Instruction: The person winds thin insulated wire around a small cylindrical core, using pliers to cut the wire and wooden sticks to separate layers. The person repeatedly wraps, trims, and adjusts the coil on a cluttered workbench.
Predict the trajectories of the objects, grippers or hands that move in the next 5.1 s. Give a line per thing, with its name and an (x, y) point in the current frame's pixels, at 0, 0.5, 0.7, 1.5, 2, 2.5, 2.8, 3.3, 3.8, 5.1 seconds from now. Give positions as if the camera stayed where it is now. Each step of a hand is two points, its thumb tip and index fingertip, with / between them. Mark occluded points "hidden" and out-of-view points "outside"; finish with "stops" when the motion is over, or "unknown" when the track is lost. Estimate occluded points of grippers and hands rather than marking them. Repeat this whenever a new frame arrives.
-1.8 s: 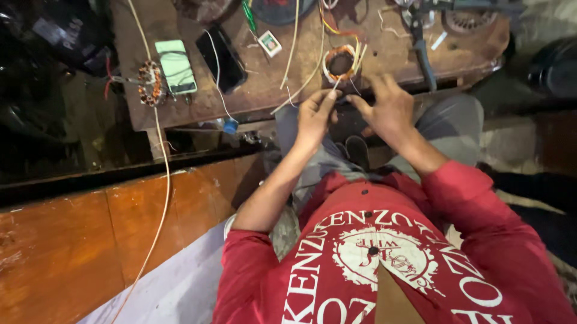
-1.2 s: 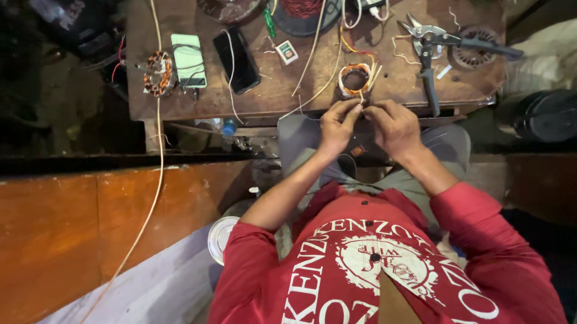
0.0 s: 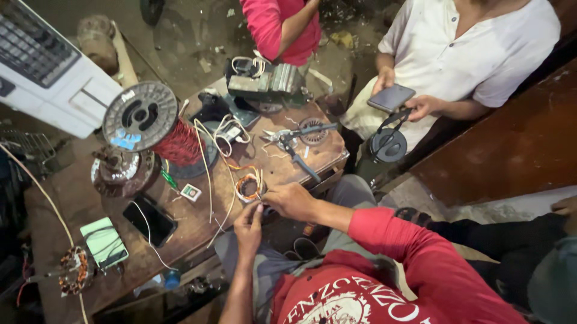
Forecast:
thin white binding thread: hidden (244, 210) (246, 208) (255, 199) (262, 193) (266, 195) (265, 228) (243, 241) (235, 238) (280, 211)
left hand: (259, 206)/(260, 200) (250, 200)/(249, 200) (250, 200)/(247, 200) (265, 197)/(262, 192) (263, 200)/(261, 194) (261, 200)/(264, 198) (249, 286)/(266, 264) (231, 279)/(237, 266) (212, 276)/(224, 265) (254, 199)/(257, 198)
right hand: (268, 203)/(263, 195) (260, 200)/(258, 198) (267, 211)/(264, 203) (269, 192)/(259, 187) (267, 193)/(264, 187) (280, 219)/(272, 203) (324, 199)/(325, 194) (328, 195)/(323, 172) (317, 210)/(316, 205) (300, 201)/(298, 200)

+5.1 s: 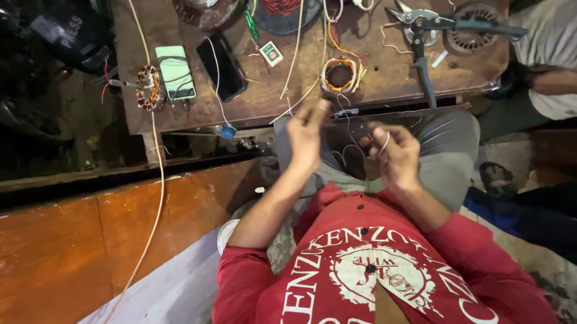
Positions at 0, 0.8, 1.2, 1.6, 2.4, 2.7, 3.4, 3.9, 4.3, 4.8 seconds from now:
thin white binding thread: (349, 131) (361, 126) (359, 114) (356, 102) (354, 110) (374, 124) (392, 124) (360, 96) (355, 99) (363, 105)
left hand: (327, 106)/(330, 105) (345, 93)/(345, 53) (343, 90)/(339, 51) (331, 73)/(332, 62) (348, 149)/(345, 138) (333, 108)/(339, 97) (341, 118)/(330, 111) (342, 109)/(334, 97) (340, 105)/(338, 87) (361, 105)/(367, 83)
right hand: (378, 129)/(376, 127) (372, 107)/(372, 109) (367, 105)/(368, 107) (362, 100)/(361, 101) (360, 135)/(356, 121) (414, 169)/(411, 161) (443, 154)/(452, 144) (369, 91)/(372, 89) (362, 99)/(366, 95) (375, 80)/(368, 79)

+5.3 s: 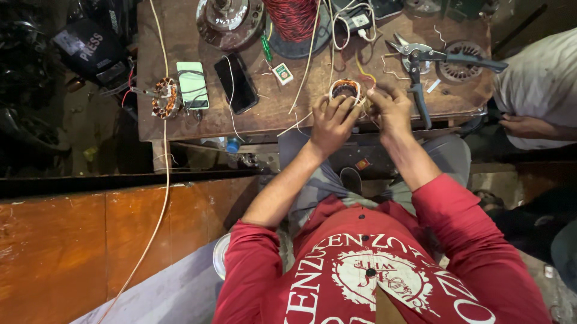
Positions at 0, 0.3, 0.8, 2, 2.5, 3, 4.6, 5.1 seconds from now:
small copper-wound stator with sleeved leads: (344, 93) (344, 93) (345, 90) (346, 90) (347, 93) (348, 96) (343, 98) (332, 100)
left hand: (354, 116)/(359, 104) (353, 114)/(353, 105) (350, 114)/(351, 103) (350, 108)/(347, 102) (353, 111)/(350, 106) (353, 113)/(350, 108) (349, 115)/(345, 91) (340, 121)/(339, 112)
right hand: (370, 92)/(375, 85) (365, 94)/(364, 91) (366, 94)/(368, 89) (364, 96)/(368, 88) (388, 111)/(372, 124) (363, 119)/(365, 128) unknown

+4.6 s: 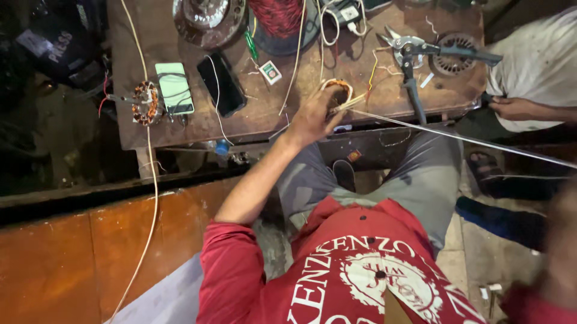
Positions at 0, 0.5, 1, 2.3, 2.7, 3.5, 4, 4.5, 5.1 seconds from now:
small copper-wound stator with sleeved leads: (336, 94) (325, 97) (321, 107) (340, 88) (344, 89) (350, 91) (348, 92) (339, 87) (340, 89)
thin white binding thread: hidden hidden (408, 141) (389, 135) (386, 137) (389, 131) (396, 138) (382, 141) (374, 141)
left hand: (343, 111)/(339, 86) (334, 118)/(333, 108) (329, 119)/(316, 95) (340, 104)/(326, 71) (344, 106)/(331, 72) (354, 112)/(357, 89) (352, 110)/(347, 82) (339, 104)/(326, 74) (340, 106)/(327, 77)

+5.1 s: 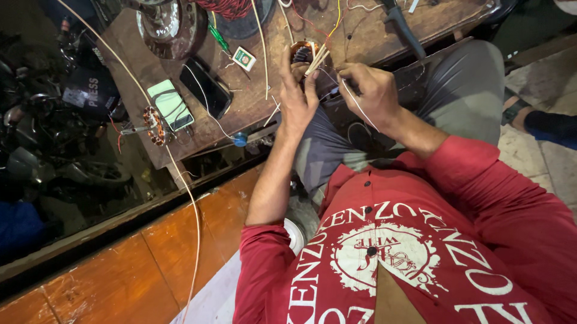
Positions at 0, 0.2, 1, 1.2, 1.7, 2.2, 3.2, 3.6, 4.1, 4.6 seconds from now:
thin white binding thread: (355, 101) (358, 97) (355, 91) (356, 94) (358, 90) (364, 85) (366, 86) (367, 86) (348, 86) (331, 75)
left hand: (313, 73)/(283, 49) (315, 73)/(285, 48) (320, 73)/(292, 47) (321, 73)/(292, 47) (324, 73)/(293, 46) (324, 73)/(288, 52) (323, 73)/(283, 51) (327, 74)/(286, 51) (325, 72)/(270, 60) (337, 81)/(276, 60)
right hand: (338, 78)/(344, 71) (337, 75)/(342, 69) (333, 71)/(334, 57) (336, 73)/(331, 59) (337, 69)/(334, 62) (341, 68)/(342, 63) (337, 68)/(337, 67) (337, 62)/(340, 63) (325, 76)/(312, 62) (345, 58)/(329, 60)

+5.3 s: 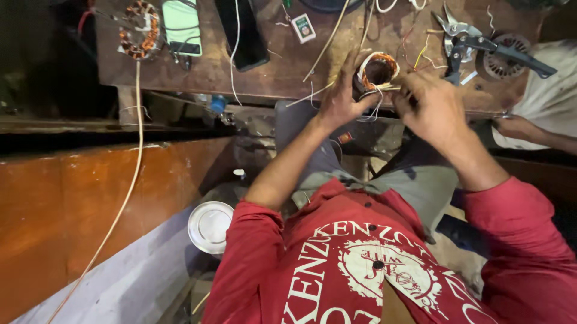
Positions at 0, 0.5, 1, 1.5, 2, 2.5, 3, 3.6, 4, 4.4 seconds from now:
small copper-wound stator with sleeved leads: (377, 72) (374, 75) (357, 66) (376, 61) (393, 64) (362, 57) (374, 65) (380, 71) stops
thin white binding thread: (375, 106) (383, 111) (442, 147) (503, 185) (534, 208) (418, 126) (394, 119) (381, 100) (375, 94) (372, 93)
left hand: (380, 98)/(354, 47) (379, 96)/(352, 45) (363, 89)/(360, 70) (383, 84)/(358, 32) (395, 86)/(370, 37) (367, 79)/(369, 49) (376, 86)/(398, 63) (373, 92)/(380, 54) (369, 86)/(364, 42) (370, 88)/(366, 44)
right hand: (393, 97)/(400, 85) (440, 111)/(436, 106) (391, 106)/(390, 105) outside outside (476, 101)/(471, 91) (393, 75)/(392, 72) (395, 104)/(388, 107) (389, 98)/(389, 105) (384, 94)/(385, 103)

